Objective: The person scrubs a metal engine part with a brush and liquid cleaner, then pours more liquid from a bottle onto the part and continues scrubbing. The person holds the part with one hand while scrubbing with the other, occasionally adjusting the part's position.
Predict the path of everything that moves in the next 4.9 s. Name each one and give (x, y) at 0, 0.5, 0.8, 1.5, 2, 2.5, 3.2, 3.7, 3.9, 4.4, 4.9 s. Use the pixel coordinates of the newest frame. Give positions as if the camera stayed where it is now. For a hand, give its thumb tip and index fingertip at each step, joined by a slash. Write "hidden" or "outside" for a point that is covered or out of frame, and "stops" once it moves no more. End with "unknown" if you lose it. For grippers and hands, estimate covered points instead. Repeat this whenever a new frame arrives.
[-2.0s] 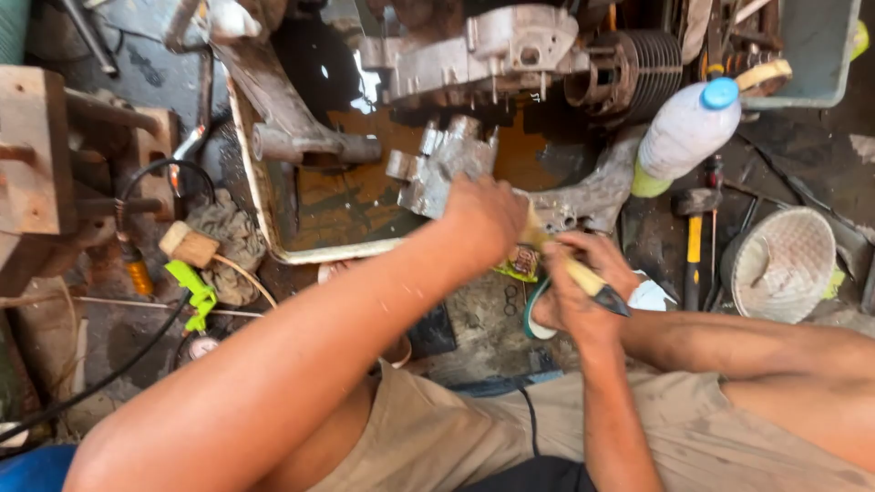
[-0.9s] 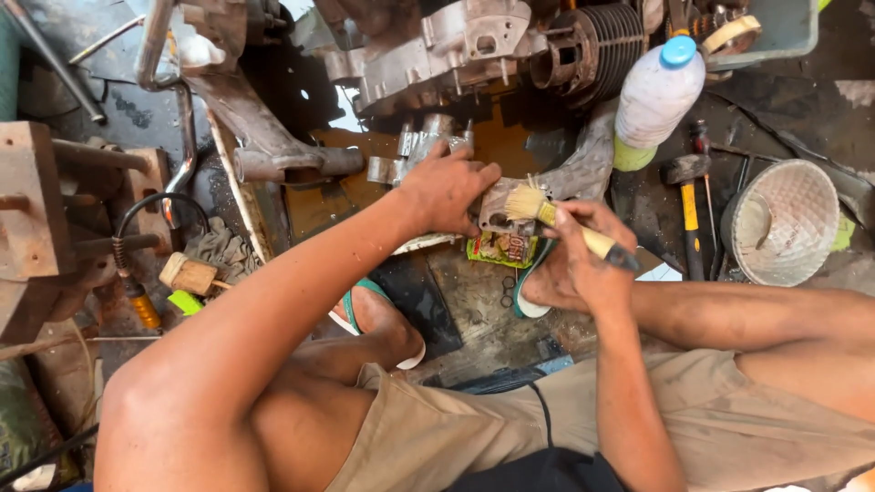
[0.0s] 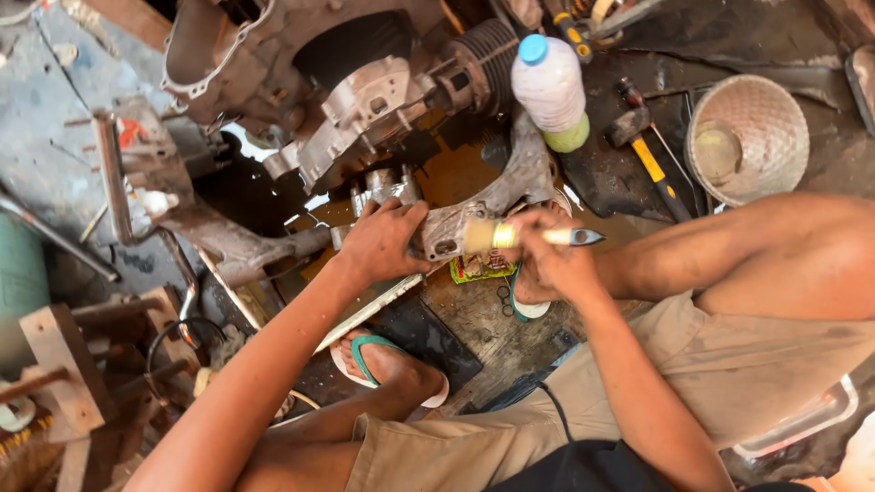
yellow-handled paintbrush: (530, 236) (538, 218) (544, 208) (544, 206) (539, 213) (533, 221) (531, 215) (535, 213) stops
right hand: (514, 232)/(505, 230) (525, 210)/(521, 212) (527, 198)/(521, 201) (535, 195)/(529, 199) (527, 204)/(526, 211) (516, 218)/(512, 222) (517, 208)/(512, 215) (523, 203)/(521, 215) (527, 198)/(526, 210) (530, 201)/(529, 212) (526, 207)/(525, 212)

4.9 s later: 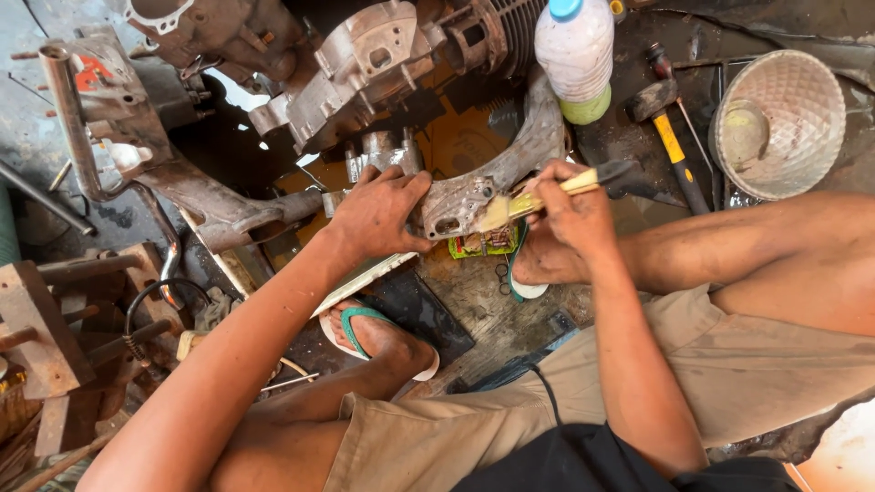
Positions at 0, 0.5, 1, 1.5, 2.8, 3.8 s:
yellow-handled paintbrush: (554, 193) (555, 194) (555, 204) (508, 226) (502, 215) (483, 221)
left hand: (426, 246)/(422, 192) (427, 248)/(423, 190) (429, 248)/(428, 183) (430, 244)/(430, 190) (429, 245)/(429, 187) (436, 245)/(438, 179)
right hand: (540, 184)/(538, 190) (538, 185)/(537, 191) (541, 182)/(534, 192) (481, 217)/(479, 223) (486, 202)/(483, 209) (449, 225)/(447, 224)

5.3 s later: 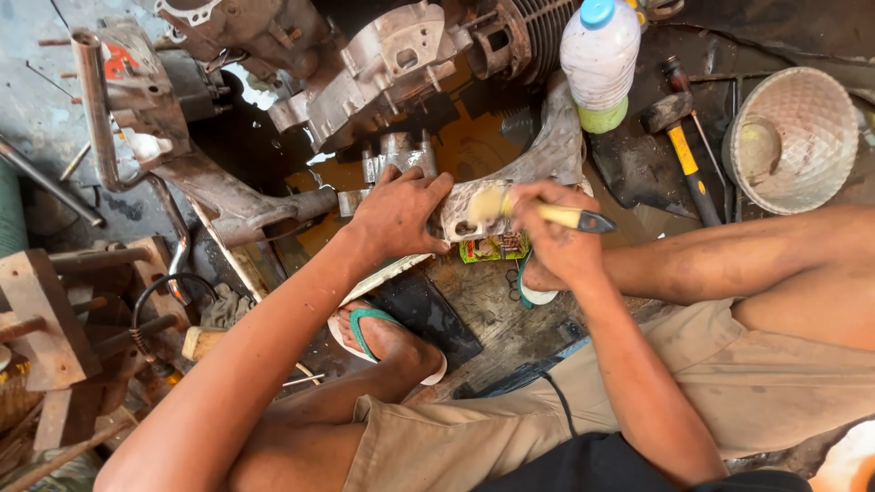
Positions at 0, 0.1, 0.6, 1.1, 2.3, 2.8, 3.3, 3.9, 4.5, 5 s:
yellow-handled paintbrush: (540, 212) (535, 216) (538, 218) (548, 211) (579, 186) (569, 174) (563, 183) (575, 182) (565, 186) (571, 192)
left hand: (445, 250)/(446, 193) (445, 251)/(444, 192) (445, 249)/(445, 187) (444, 246)/(446, 184) (444, 247)/(444, 188) (445, 255)/(429, 196) (447, 258)/(428, 194) (442, 258)/(422, 198) (450, 258)/(428, 193) (447, 257)/(431, 194)
right hand: (519, 200)/(510, 199) (515, 210)/(507, 209) (516, 221)/(511, 222) (526, 197)/(520, 200) (548, 170)/(550, 178) (543, 165)/(548, 171) (541, 171)/(545, 178) (547, 175)/(552, 182) (538, 186)/(542, 202) (542, 196)/(555, 211)

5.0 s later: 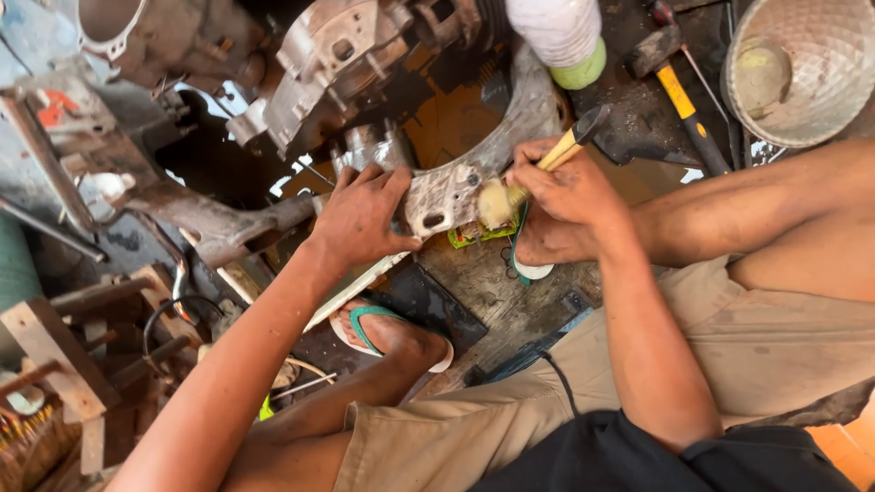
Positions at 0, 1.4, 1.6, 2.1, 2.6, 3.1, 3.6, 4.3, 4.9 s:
yellow-handled paintbrush: (543, 167) (457, 225) (425, 198) (448, 163) (469, 189) (417, 223) (415, 225) (387, 197) (349, 181)
silver engine casing with curved arm: (437, 193) (411, 200) (414, 197) (418, 196) (412, 198) (409, 195) (406, 194) (403, 200) (395, 219)
left hand: (426, 251)/(401, 189) (396, 237)/(386, 181) (397, 236)/(391, 181) (386, 203)/(399, 188) (379, 201)/(398, 184) (378, 203)/(396, 190) (376, 207)/(395, 190) (369, 214)/(382, 197) (350, 224)/(354, 206)
right hand: (512, 176)/(529, 190) (424, 229)/(427, 227) (393, 209)/(393, 196) (412, 168)/(419, 162) (450, 205)/(444, 180) (399, 246)/(415, 240) (407, 246)/(419, 234) (385, 227)/(385, 207) (345, 224)/(378, 211)

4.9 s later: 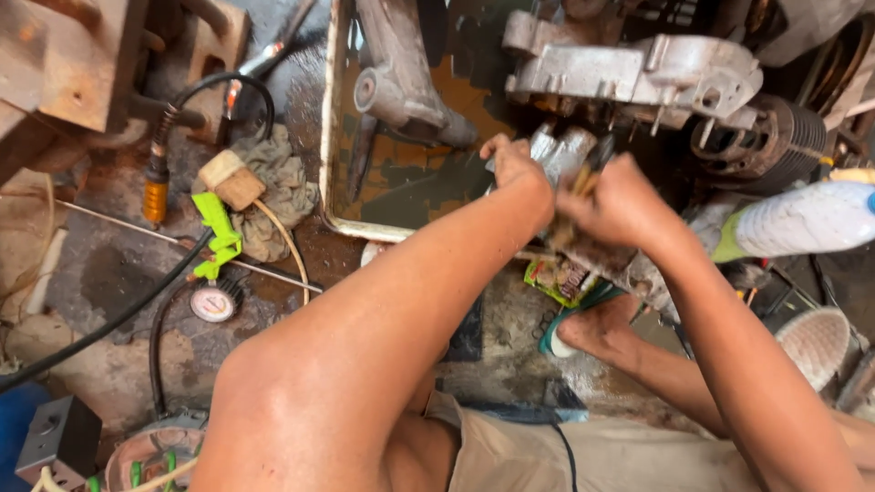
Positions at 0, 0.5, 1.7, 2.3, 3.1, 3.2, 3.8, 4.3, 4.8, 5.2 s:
yellow-handled paintbrush: (585, 180) (568, 177) (563, 164) (557, 157) (508, 194) (502, 198) (578, 153) (590, 158) (642, 165) (657, 189)
silver engine casing with curved arm: (581, 242) (582, 243) (576, 233) (570, 235) (607, 230) (607, 230) (577, 224) (585, 224) (596, 228) (605, 233)
left hand: (518, 201)/(518, 185) (526, 192)/(517, 171) (519, 175)/(506, 155) (513, 162)/(504, 157) (450, 121)/(451, 102) (445, 115)/(448, 98) (475, 142)/(472, 133) (491, 153)/(492, 152) (493, 189)/(492, 175) (498, 185)/(495, 176)
right hand: (540, 206)/(573, 222) (548, 202)/(562, 208) (543, 188)/(556, 195) (541, 168)/(531, 155) (498, 177)/(504, 183) (487, 213)/(509, 236) (545, 171)/(546, 159) (573, 171)/(565, 161) (609, 170)/(604, 166) (620, 197)/(612, 209)

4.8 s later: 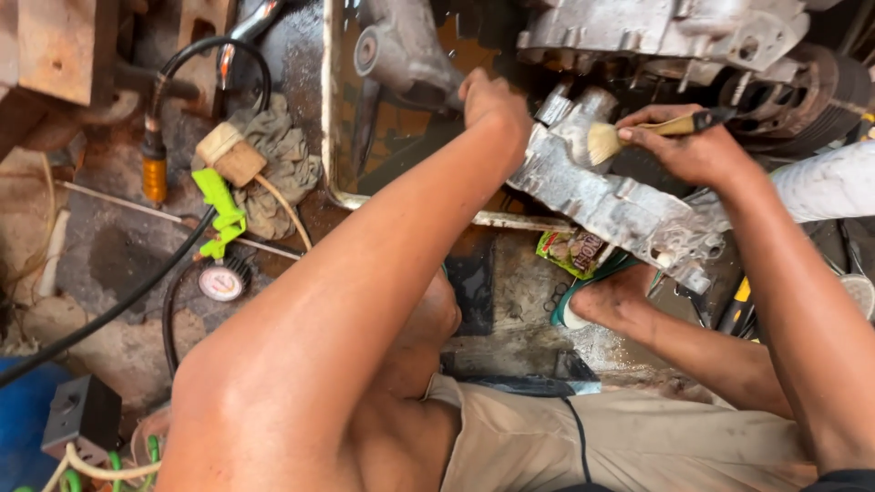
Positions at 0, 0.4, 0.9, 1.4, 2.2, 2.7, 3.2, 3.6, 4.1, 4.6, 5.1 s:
yellow-handled paintbrush: (659, 128) (674, 155) (640, 137) (635, 134) (591, 118) (570, 108) (685, 155) (766, 306) (729, 270) (696, 253) (709, 253)
silver engine casing with curved arm: (607, 198) (617, 203) (610, 201) (607, 201) (609, 206) (605, 207) (608, 205) (635, 225) (780, 286) (807, 286) (797, 284)
left hand: (498, 160)/(497, 144) (503, 155)/(499, 145) (506, 148)/(504, 141) (517, 148)/(512, 136) (521, 130)/(514, 135) (516, 100)/(497, 87) (517, 108)/(506, 102) (599, 197)/(599, 159) (657, 284)/(704, 216) (642, 288)/(683, 235) (639, 284)/(686, 234)
right hand: (623, 135)/(617, 131) (633, 164)/(624, 178) (598, 143)/(592, 127) (607, 142)/(604, 118) (566, 135)/(553, 122) (545, 128)/(560, 143) (642, 160)/(643, 177) (733, 276)/(713, 271) (725, 250)/(705, 245) (699, 232)/(675, 231) (715, 235)/(717, 232)

